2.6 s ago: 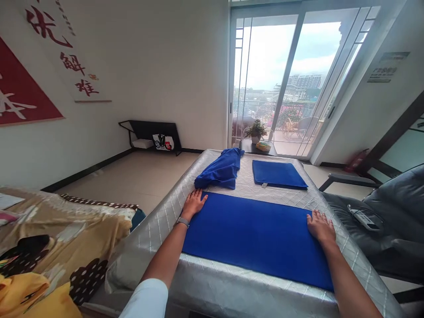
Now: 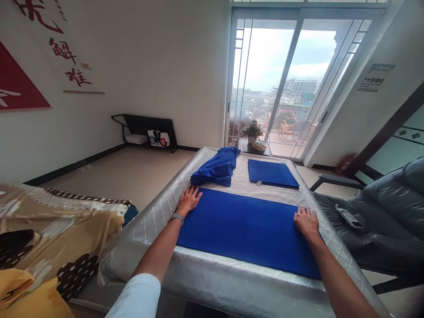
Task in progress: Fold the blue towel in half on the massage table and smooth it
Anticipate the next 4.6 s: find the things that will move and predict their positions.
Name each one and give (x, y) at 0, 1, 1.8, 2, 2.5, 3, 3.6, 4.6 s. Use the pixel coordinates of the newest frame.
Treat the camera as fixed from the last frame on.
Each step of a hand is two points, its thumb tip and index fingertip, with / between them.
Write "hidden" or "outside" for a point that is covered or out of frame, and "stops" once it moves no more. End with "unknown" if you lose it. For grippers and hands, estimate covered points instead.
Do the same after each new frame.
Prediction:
left hand: (201, 194)/(198, 187) (199, 194)/(197, 188) (224, 202)/(223, 195) (248, 222)/(246, 210) (189, 218)/(185, 206) (229, 235)/(227, 218) (187, 225)/(183, 212) (247, 232)/(244, 216)
right hand: (295, 213)/(297, 207) (293, 216)/(297, 208) (268, 216)/(268, 206) (245, 222)/(246, 210) (306, 238)/(312, 230) (260, 242)/(260, 227) (307, 252)/(315, 243) (247, 228)/(249, 216)

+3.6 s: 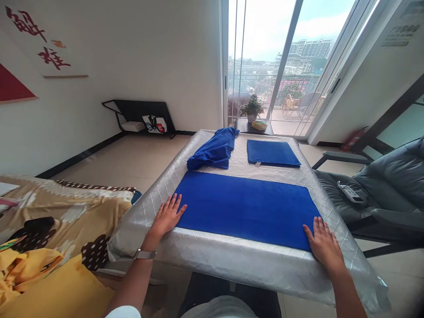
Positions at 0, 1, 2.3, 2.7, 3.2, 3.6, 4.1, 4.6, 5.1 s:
left hand: (187, 207)/(181, 195) (244, 211)/(242, 197) unknown
right hand: (303, 227)/(313, 218) (244, 207)/(247, 196) (307, 214)/(315, 207) (309, 215)/(315, 208) (309, 215)/(314, 208) (310, 215)/(315, 208) (252, 192)/(253, 183) (275, 191)/(279, 184) (296, 192)/(302, 187)

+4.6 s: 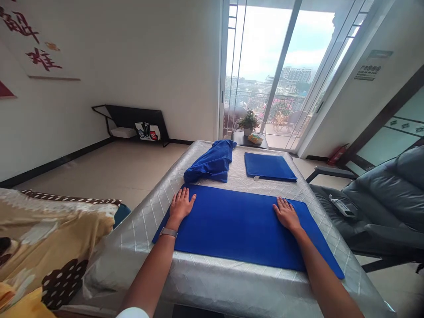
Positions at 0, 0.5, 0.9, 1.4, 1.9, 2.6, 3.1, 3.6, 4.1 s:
left hand: (194, 195)/(188, 189) (196, 194)/(187, 187) (248, 201)/(244, 193) (198, 191)/(194, 183) (198, 190)/(193, 183) (198, 190)/(193, 183) (198, 189)/(192, 183) (226, 193)/(224, 187) (209, 193)/(207, 186)
right hand: (274, 206)/(277, 199) (295, 208)/(300, 202) (295, 208)/(299, 202) (295, 209)/(299, 203) (296, 208)/(300, 202) (244, 202)/(247, 194) (295, 208)/(299, 202) stops

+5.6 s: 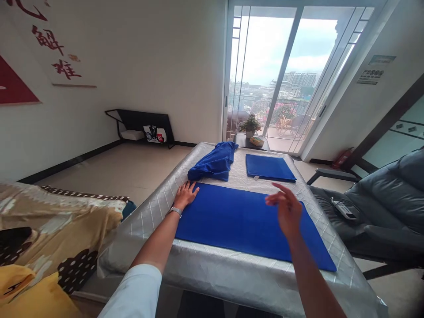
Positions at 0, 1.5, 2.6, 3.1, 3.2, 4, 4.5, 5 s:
left hand: (198, 189)/(195, 182) (231, 200)/(227, 191) (244, 221)/(245, 206) (197, 217)/(191, 204) (188, 216)/(182, 204) stops

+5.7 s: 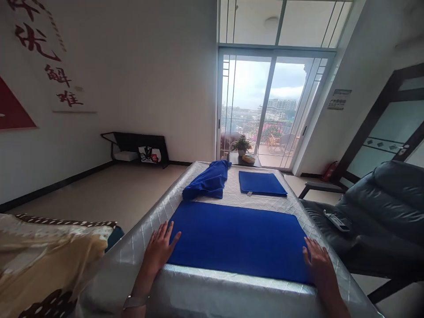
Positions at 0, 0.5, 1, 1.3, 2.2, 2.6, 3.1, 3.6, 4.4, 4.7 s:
left hand: (179, 235)/(172, 222) (240, 216)/(239, 208) (234, 216)/(232, 208) (198, 208)/(195, 202) (190, 206)/(187, 201) (213, 206)/(212, 203) (212, 212)/(210, 205) (193, 208)/(188, 202) (217, 212)/(216, 206) (194, 209)/(189, 202)
right hand: (304, 251)/(303, 239) (238, 216)/(239, 208) (241, 217)/(243, 210) (284, 222)/(287, 216) (288, 223)/(292, 217) (260, 216)/(261, 209) (264, 220)/(265, 213) (288, 222)/(290, 216) (255, 219)/(255, 211) (290, 223)/(294, 217)

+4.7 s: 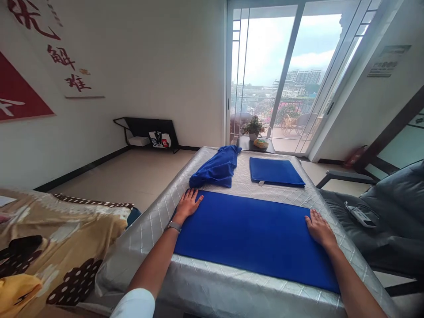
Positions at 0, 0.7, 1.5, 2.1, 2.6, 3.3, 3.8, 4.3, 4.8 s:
left hand: (202, 197)/(197, 189) (250, 215)/(247, 204) (214, 218)/(210, 205) (197, 228)/(193, 214) (223, 232)/(220, 215) (188, 225)/(184, 212) (190, 226)/(184, 212) (190, 226)/(184, 213) (218, 217)/(214, 204)
right hand: (307, 217)/(312, 210) (249, 216)/(249, 206) (283, 231)/(277, 221) (281, 246)/(287, 231) (276, 241)/(279, 228) (319, 258)/(326, 245) (338, 274)/(333, 253) (213, 275)/(203, 251) (254, 212)/(257, 202)

